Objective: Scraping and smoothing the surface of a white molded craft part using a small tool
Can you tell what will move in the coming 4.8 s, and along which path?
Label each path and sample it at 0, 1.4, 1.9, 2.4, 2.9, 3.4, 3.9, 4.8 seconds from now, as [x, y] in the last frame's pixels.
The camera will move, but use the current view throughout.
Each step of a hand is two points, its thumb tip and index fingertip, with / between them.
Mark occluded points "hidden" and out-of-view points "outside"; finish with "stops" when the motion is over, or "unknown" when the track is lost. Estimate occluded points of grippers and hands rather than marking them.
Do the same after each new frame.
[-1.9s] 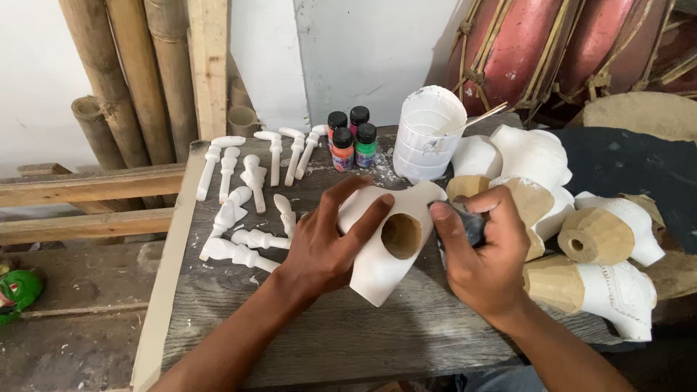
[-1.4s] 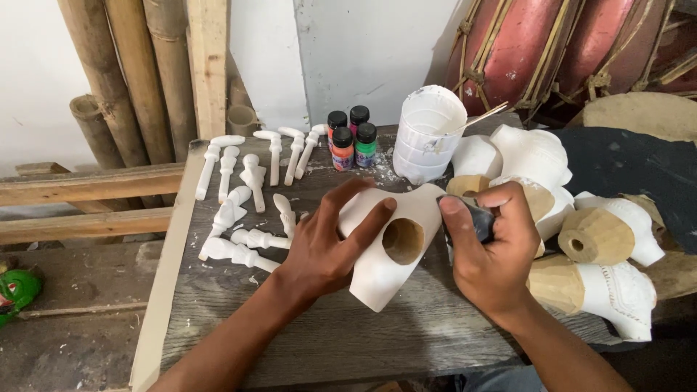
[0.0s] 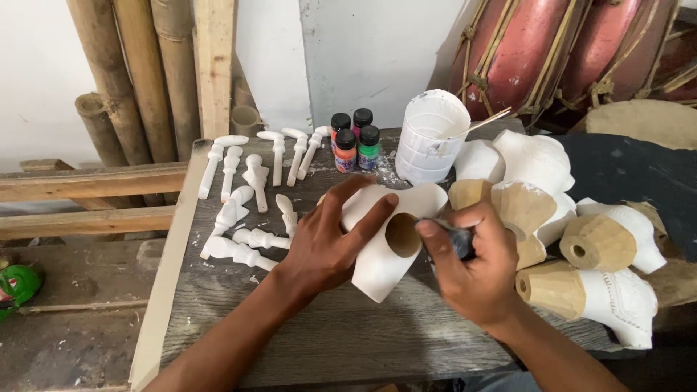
folded dark gray sandpaper: [458, 241] [462, 235] [475, 219] [456, 233] [472, 219] [470, 220] [459, 225] [464, 224]
left hand: [375, 221]/[395, 200] [393, 232]/[370, 182] [404, 227]/[370, 187] [401, 223]/[400, 212] [407, 232]/[382, 196] [408, 228]/[375, 189] [397, 221]/[404, 215] [394, 220]/[402, 213]
right hand: [423, 221]/[442, 236] [430, 218]/[456, 237] [447, 200]/[474, 223] [422, 220]/[444, 238] [438, 200]/[461, 219] [436, 206]/[453, 221] [424, 212]/[443, 227] [431, 213]/[448, 228]

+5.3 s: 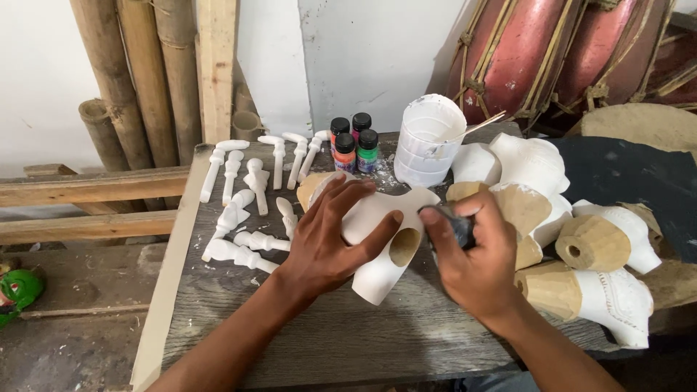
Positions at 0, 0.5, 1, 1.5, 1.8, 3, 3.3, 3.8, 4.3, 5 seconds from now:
folded dark gray sandpaper: [460, 230] [475, 216] [462, 230] [446, 243] [451, 236] [458, 229] [465, 225] [467, 218] [461, 225] [455, 231]
left hand: [386, 217]/[395, 211] [389, 231]/[392, 205] [381, 226]/[390, 204] [379, 227]/[380, 196] [380, 225]/[379, 192] [385, 232]/[381, 189] [377, 222]/[383, 190] [383, 233]/[384, 198] [385, 232]/[389, 200] [380, 221]/[391, 197]
right hand: [424, 219]/[442, 229] [450, 196]/[473, 212] [429, 210]/[442, 222] [410, 229]/[429, 236] [414, 224]/[432, 232] [427, 210]/[446, 223] [432, 203]/[452, 217] [443, 197]/[463, 214] [438, 203]/[451, 220] [428, 209]/[449, 229]

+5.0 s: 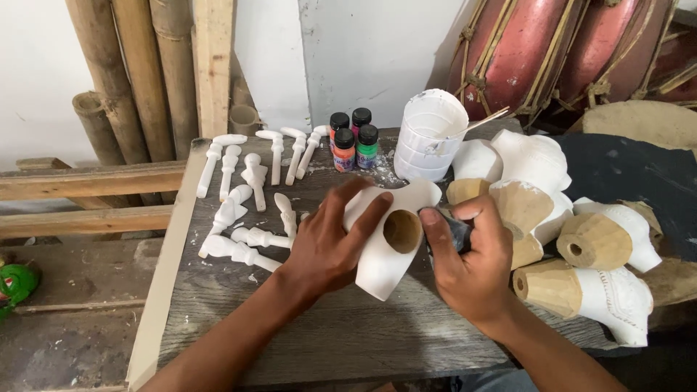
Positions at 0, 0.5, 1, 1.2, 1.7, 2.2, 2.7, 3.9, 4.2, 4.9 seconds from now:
folded dark gray sandpaper: [457, 233] [445, 244] [453, 232] [448, 242] [443, 248] [439, 248] [464, 225] [467, 225] [458, 240] [480, 217]
left hand: [381, 222]/[393, 198] [378, 227]/[371, 186] [384, 229]/[384, 193] [377, 225]/[383, 195] [381, 228]/[384, 193] [379, 223]/[383, 191] [383, 227]/[391, 199] [383, 229]/[389, 198] [379, 225]/[392, 197] [388, 233]/[395, 207]
right hand: [430, 210]/[452, 231] [412, 233]/[434, 240] [419, 214]/[437, 227] [413, 224]/[430, 233] [409, 232]/[428, 242] [402, 236]/[423, 245] [443, 201]/[459, 216] [445, 202]/[454, 217] [421, 216]/[438, 230] [456, 195]/[465, 213]

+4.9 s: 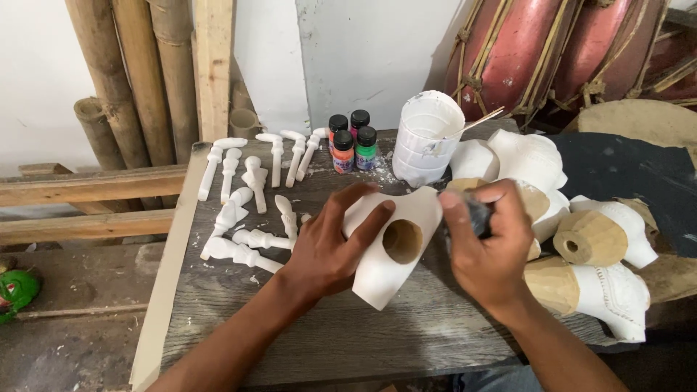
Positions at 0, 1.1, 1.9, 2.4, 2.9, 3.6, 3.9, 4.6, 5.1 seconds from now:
white puppet torso with round hole: [390, 236] [388, 232] [390, 230] [389, 229] [391, 236] [387, 228] [386, 226] [385, 222] [385, 220]
folded dark gray sandpaper: [477, 216] [470, 214] [469, 208] [455, 223] [465, 222] [453, 232] [439, 248] [431, 257] [434, 252]
left hand: [387, 232]/[393, 206] [378, 217]/[403, 207] [382, 215]/[406, 206] [379, 215]/[401, 204] [381, 222]/[401, 209] [384, 228]/[380, 192] [383, 231]/[372, 184] [384, 235]/[371, 180] [386, 240]/[371, 179]
right hand: [453, 194]/[462, 212] [441, 193]/[455, 210] [445, 190]/[461, 207] [425, 207]/[439, 217] [437, 204]/[449, 217] [420, 217]/[435, 227] [403, 242]/[421, 243] [391, 253]/[411, 252] [396, 248]/[411, 251]

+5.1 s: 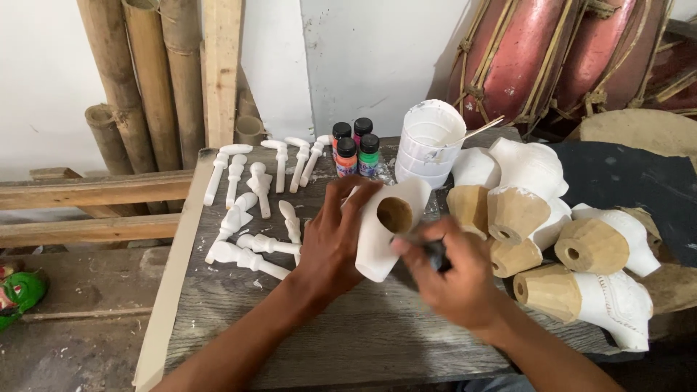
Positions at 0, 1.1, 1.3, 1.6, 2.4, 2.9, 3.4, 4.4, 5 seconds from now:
folded dark gray sandpaper: [435, 254] [426, 272] [438, 252] [436, 255] [436, 258] [427, 280] [433, 268] [424, 279] [441, 246]
left hand: [388, 242]/[374, 182] [383, 232]/[375, 186] [381, 224]/[377, 185] [386, 229]/[378, 187] [388, 231]/[384, 194] [387, 233]/[381, 191] [376, 229]/[385, 194] [389, 230]/[375, 186] [387, 231]/[370, 182]
right hand: [397, 250]/[412, 253] [387, 266]/[412, 268] [399, 248]/[420, 254] [397, 246]/[426, 253] [398, 246]/[426, 253] [382, 270]/[399, 271] [395, 258]/[417, 269] [384, 266]/[406, 272] [406, 232]/[434, 244]

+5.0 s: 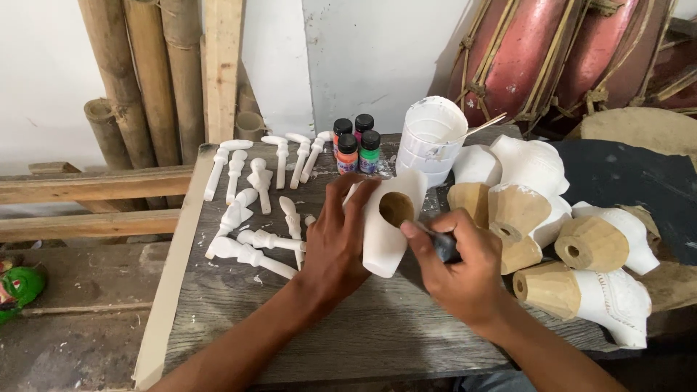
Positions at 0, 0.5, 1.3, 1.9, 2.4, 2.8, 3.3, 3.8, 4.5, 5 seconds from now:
folded dark gray sandpaper: [443, 245] [449, 226] [435, 239] [436, 251] [442, 241] [444, 239] [439, 248] [430, 264] [432, 259] [431, 256]
left hand: [388, 230]/[372, 180] [389, 227]/[371, 174] [392, 236]/[377, 174] [381, 223]/[369, 181] [376, 223]/[375, 184] [373, 224]/[379, 183] [372, 222]/[368, 182] [383, 224]/[371, 180] [380, 229]/[370, 182] [388, 236]/[371, 183]
right hand: [408, 231]/[436, 243] [435, 212]/[436, 225] [400, 232]/[418, 242] [398, 247]/[395, 252] [406, 229]/[451, 261] [414, 219]/[440, 259] [404, 246]/[408, 256] [399, 252]/[412, 271] [397, 247]/[418, 265] [399, 252]/[419, 272]

